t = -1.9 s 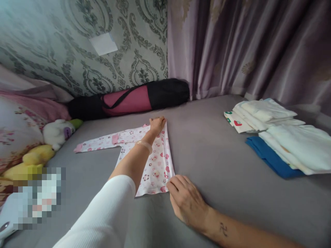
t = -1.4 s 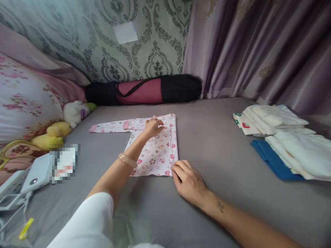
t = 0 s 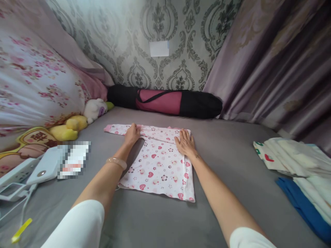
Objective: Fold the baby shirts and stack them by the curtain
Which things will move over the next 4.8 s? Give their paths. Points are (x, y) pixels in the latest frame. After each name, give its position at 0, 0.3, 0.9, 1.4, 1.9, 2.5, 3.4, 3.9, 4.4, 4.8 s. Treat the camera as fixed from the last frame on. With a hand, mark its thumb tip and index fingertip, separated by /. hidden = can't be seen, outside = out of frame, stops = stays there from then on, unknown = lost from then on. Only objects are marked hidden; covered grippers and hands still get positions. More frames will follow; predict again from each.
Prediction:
left hand: (138, 128)/(138, 128) (147, 128)/(147, 126) (155, 133)/(154, 128) (140, 129)/(136, 130) unknown
right hand: (176, 137)/(181, 131) (175, 136)/(178, 130) (170, 138)/(174, 131) (171, 138)/(177, 131) (173, 137)/(177, 131) (176, 136)/(176, 129) (169, 140)/(171, 132) (169, 140)/(171, 132) (169, 140)/(172, 132) (181, 128)/(178, 124)

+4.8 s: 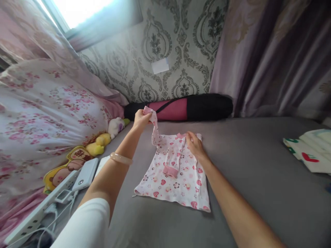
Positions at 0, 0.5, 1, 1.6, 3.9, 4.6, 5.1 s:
white and pink patterned baby shirt: (175, 167) (182, 169) (179, 167) (184, 164) (182, 169) stops
left hand: (153, 114)/(150, 113) (189, 132)/(190, 129) (150, 167)/(147, 166) (163, 173)/(164, 175) (170, 143)/(171, 138) (174, 180)/(169, 165) (173, 188)/(169, 171)
right hand: (188, 134)/(186, 131) (194, 121)/(186, 119) (199, 119)/(191, 116) (214, 114)/(204, 111) (182, 142)/(179, 143) (169, 148)/(173, 141) (165, 142)/(168, 136)

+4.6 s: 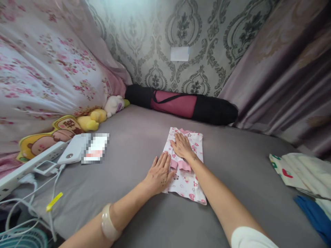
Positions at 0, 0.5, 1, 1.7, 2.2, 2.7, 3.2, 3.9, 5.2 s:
white and pink patterned baby shirt: (184, 162) (184, 163) (184, 162) (180, 159) (180, 160) (183, 160) (182, 159) (184, 163) (188, 172)
left hand: (175, 171)/(171, 157) (175, 179)/(170, 162) (171, 170)/(167, 158) (153, 152)/(153, 148) (152, 151)/(155, 150) (169, 171)/(170, 160) (177, 187)/(179, 171) (160, 194)/(164, 184) (158, 194)/(166, 197)
right hand: (171, 141)/(175, 135) (168, 134)/(171, 129) (163, 141)/(166, 135) (159, 150)/(162, 142) (152, 177)/(152, 162) (182, 152)/(185, 144) (181, 182)/(181, 165) (206, 208)/(199, 200) (223, 215)/(212, 218)

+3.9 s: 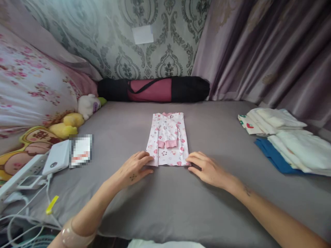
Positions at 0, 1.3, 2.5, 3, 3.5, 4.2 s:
white and pink patterned baby shirt: (168, 138) (171, 144) (172, 149) (172, 149) (172, 147) (174, 152)
left hand: (152, 168)/(155, 160) (150, 167)/(157, 167) (154, 177)/(161, 176) (152, 175)/(163, 172) (150, 174)/(166, 164) (155, 175)/(160, 172)
right hand: (190, 166)/(185, 162) (203, 166)/(195, 171) (197, 170)/(189, 171) (199, 170)/(177, 165) (197, 172)/(177, 162) unknown

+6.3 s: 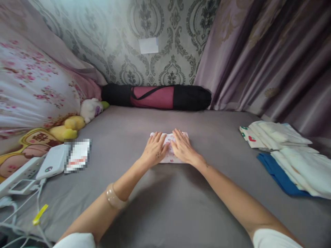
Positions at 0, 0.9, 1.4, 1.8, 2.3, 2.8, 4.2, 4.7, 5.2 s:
left hand: (165, 144)/(165, 137) (151, 141)/(154, 137) (147, 144)/(150, 140) (146, 142)/(149, 140) (152, 138)/(151, 140) (154, 137)/(152, 137) (167, 146)/(161, 137) (166, 151)/(165, 143) (164, 156)/(163, 147)
right hand: (175, 142)/(175, 132) (167, 146)/(167, 136) (161, 148)/(161, 140) (150, 149)/(150, 141) (184, 133)/(182, 132) (186, 136)/(187, 137) unknown

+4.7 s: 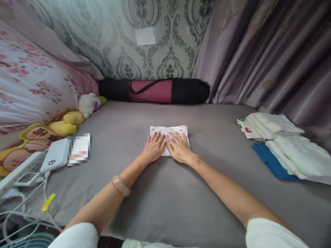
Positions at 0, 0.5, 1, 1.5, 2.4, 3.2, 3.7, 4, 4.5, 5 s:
white and pink patterned baby shirt: (169, 141) (170, 141) (169, 141) (169, 140) (177, 146) stops
left hand: (165, 143)/(164, 136) (164, 148)/(163, 139) (156, 134)/(152, 135) (158, 130)/(153, 127) (152, 151)/(158, 155) (172, 145)/(170, 134) (157, 142)/(157, 133) (149, 146)/(152, 137) (162, 145)/(160, 136) (168, 147)/(165, 137)
right hand: (168, 146)/(166, 137) (170, 153)/(166, 143) (185, 134)/(187, 138) (184, 131)/(186, 130) (201, 151)/(193, 154) (180, 148)/(177, 137) (168, 140)/(167, 131) (161, 142)/(161, 132) (176, 138)/(176, 129) (182, 143)/(183, 134)

